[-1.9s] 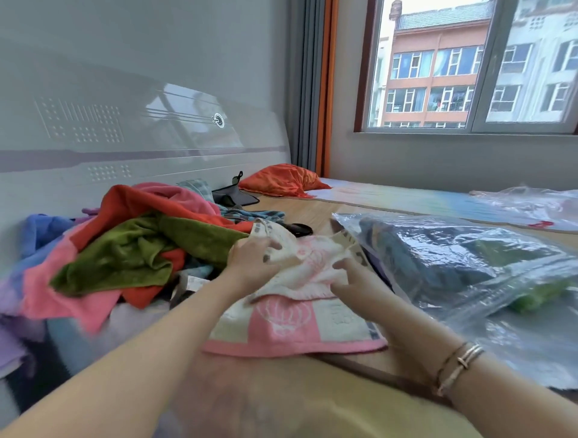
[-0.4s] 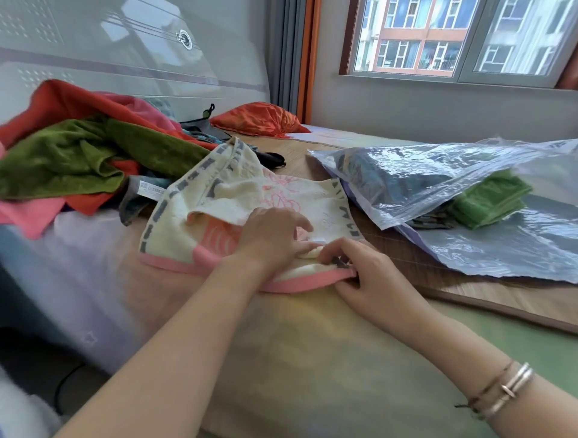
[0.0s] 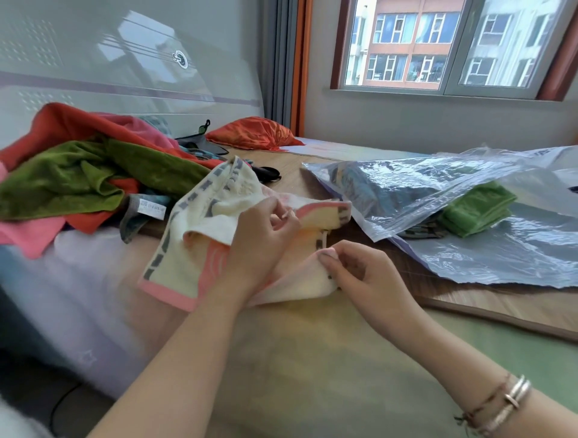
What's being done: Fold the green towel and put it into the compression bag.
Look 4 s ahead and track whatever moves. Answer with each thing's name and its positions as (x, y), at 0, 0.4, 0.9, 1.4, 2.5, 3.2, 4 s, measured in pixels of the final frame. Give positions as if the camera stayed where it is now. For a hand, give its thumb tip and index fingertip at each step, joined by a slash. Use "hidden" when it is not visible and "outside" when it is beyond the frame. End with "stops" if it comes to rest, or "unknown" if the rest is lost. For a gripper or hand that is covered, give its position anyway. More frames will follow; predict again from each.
cream towel with pink lantern print: (230, 230) (266, 239) (238, 220) (241, 221) (257, 145) (244, 189) (219, 106)
left hand: (295, 215)/(287, 227) (275, 237)/(279, 215) (297, 248)/(305, 250) (301, 250)/(290, 254) (202, 74)/(164, 73) (91, 50)/(71, 40) outside
right hand: (319, 254)/(323, 273) (311, 229)/(305, 242) (317, 233)/(310, 245) (334, 208)/(333, 225) outside outside outside

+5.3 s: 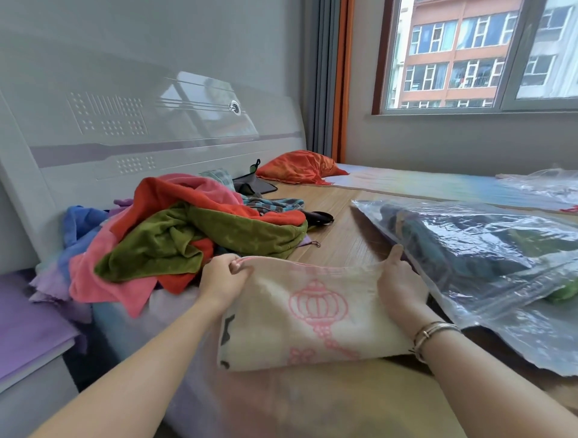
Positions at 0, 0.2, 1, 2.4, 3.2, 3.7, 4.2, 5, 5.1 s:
cream towel with pink lantern print: (312, 312) (312, 317) (305, 311) (359, 298) outside outside (524, 353) (440, 287) (436, 295)
clear plastic compression bag: (488, 266) (488, 266) (488, 266) (488, 266) (488, 266) (488, 266) outside (546, 275) (551, 277)
left hand: (249, 265)/(236, 278) (249, 272)/(244, 277) (246, 310)/(242, 313) (354, 285)/(322, 296) outside/(469, 388) (570, 336)/(557, 324) (491, 289)/(486, 246) (428, 308)/(487, 260) (431, 306)/(480, 254)
right hand: (396, 270)/(399, 245) (386, 272)/(387, 246) (309, 303)/(314, 277) (411, 329)/(388, 310) (502, 413)/(447, 336) outside outside/(575, 284) (454, 248)/(458, 245) (445, 267)/(445, 246)

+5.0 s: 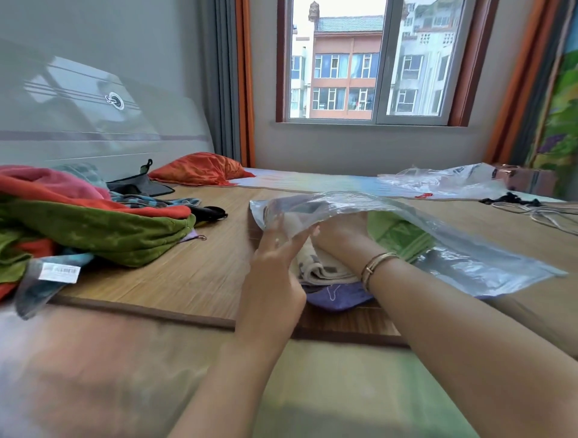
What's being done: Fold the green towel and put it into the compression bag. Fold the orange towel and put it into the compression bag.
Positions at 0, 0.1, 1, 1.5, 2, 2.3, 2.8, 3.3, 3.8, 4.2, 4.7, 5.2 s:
cream towel with pink lantern print: (316, 262) (310, 269) (318, 228) (316, 235) stops
orange towel: (54, 197) (54, 197) (54, 197) (54, 197) (54, 197) (54, 197) outside outside outside (131, 199) (154, 235) (121, 250)
olive green towel: (77, 230) (77, 230) (77, 230) (77, 230) (77, 230) (77, 230) outside (52, 330) (90, 319) (24, 306) (64, 239) (25, 293)
clear plastic compression bag: (384, 235) (388, 237) (368, 235) (380, 245) stops
left hand: (278, 271)/(317, 216) (282, 269)/(313, 212) (275, 261)/(298, 206) (254, 289)/(287, 252) (70, 330)/(100, 301) outside/(9, 282) (58, 284)/(52, 260) (71, 278)/(47, 278) (46, 311)/(24, 263) (96, 311)/(67, 263) (162, 231)/(141, 191) (152, 201)/(181, 220)
right hand: (314, 220)/(321, 218) (305, 236)/(308, 219) (274, 243)/(281, 218) (294, 297)/(298, 260) (149, 293)/(145, 285) (102, 252)/(102, 225) (113, 241)/(117, 235) (110, 292)/(87, 308) (143, 219)/(137, 226) (225, 173)/(237, 152) (216, 223)/(213, 193) (211, 200)/(202, 204)

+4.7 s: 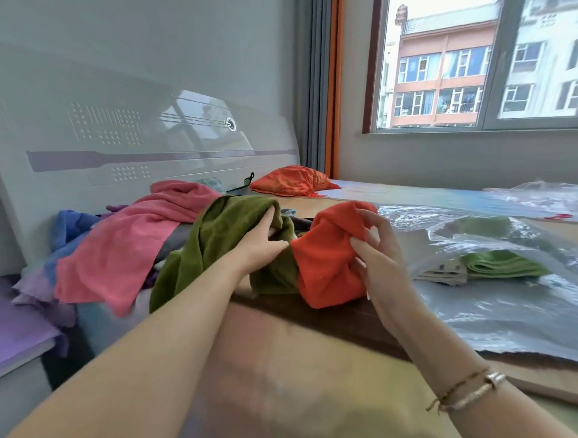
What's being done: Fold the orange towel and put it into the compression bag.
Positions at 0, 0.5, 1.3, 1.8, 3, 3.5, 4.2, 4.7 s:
orange towel: (330, 253) (321, 252) (375, 344) (391, 337) (344, 236) (335, 285) (340, 299) (340, 333)
olive green towel: (226, 244) (223, 284) stops
left hand: (290, 242)/(272, 206) (312, 221)/(328, 238) (358, 250)/(414, 294) (418, 289)/(462, 342) (217, 54)/outside (236, 190)/(233, 179) (252, 205)/(253, 203) (263, 322)/(256, 331)
right hand: (348, 240)/(349, 213) (358, 221)/(351, 225) (457, 255)/(435, 254) (459, 278)/(457, 274) outside (507, 166)/(509, 164) (464, 228)/(437, 203) (489, 397)/(466, 374)

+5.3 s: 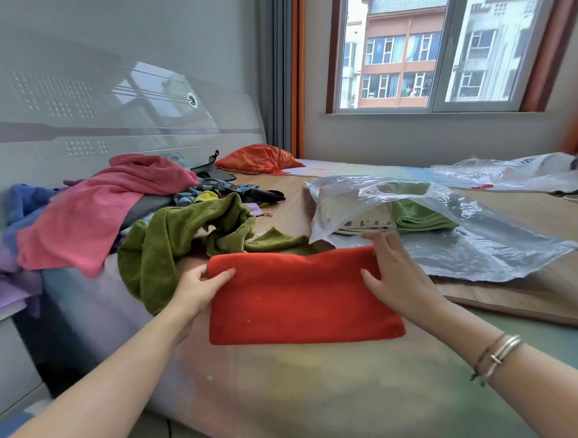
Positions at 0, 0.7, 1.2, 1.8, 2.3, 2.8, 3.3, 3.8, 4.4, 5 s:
orange towel: (303, 298) (314, 280) (376, 306) (400, 300) (399, 324) (458, 343) (440, 324) (401, 259) (361, 208) (371, 227)
clear plastic compression bag: (420, 221) (420, 221) (420, 221) (420, 221) (420, 221) (420, 221) (420, 221) (420, 221) (412, 220) (408, 217)
left hand: (235, 268)/(230, 269) (250, 263)/(241, 232) (348, 261)/(349, 215) (373, 250)/(376, 188) (332, 245)/(327, 203) (452, 265)/(450, 257) (424, 303)/(432, 265) (361, 215)/(364, 211) (324, 220)/(347, 177) (328, 230)/(357, 185)
right hand: (359, 271)/(359, 242) (383, 242)/(389, 235) (406, 241)/(412, 240) (437, 295)/(397, 251) (449, 317)/(400, 257) (449, 274)/(426, 260) (454, 271)/(436, 240) (425, 246)/(416, 238) (369, 205)/(363, 202) (384, 222)/(384, 218)

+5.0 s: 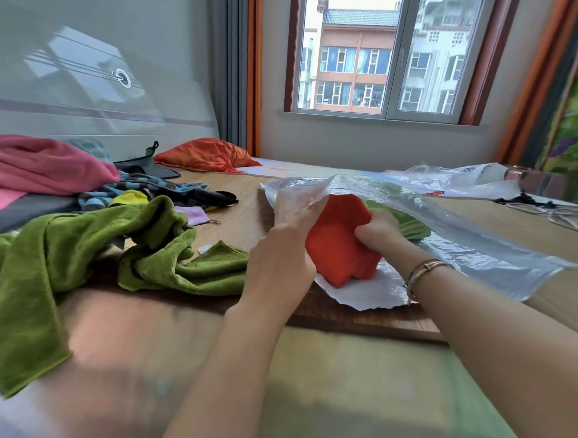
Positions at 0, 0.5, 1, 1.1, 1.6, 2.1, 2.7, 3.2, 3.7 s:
orange towel: (341, 239) (313, 229) (330, 208) (330, 204) (334, 211) (328, 219) stops
olive green towel: (104, 244) (104, 244) (104, 244) (104, 244) (104, 244) (95, 254) (129, 257) (160, 265) (170, 264)
clear plastic compression bag: (402, 235) (372, 216) (355, 222) (343, 212) (366, 212) hidden hidden hidden hidden
left hand: (294, 249)/(334, 189) (286, 241)/(316, 176) (297, 244)/(310, 179) (296, 244)/(314, 170) (293, 260)/(333, 218) (113, 291)/(142, 250) (95, 249)/(81, 245) (122, 250)/(108, 240) (85, 258)/(121, 254)
right hand: (357, 233)/(356, 228) (322, 201)/(325, 194) (288, 238)/(295, 199) (289, 233)/(297, 197) (306, 242)/(310, 223) (189, 266)/(193, 262) (155, 248)/(130, 233) (175, 249)/(167, 257) (199, 213)/(191, 232)

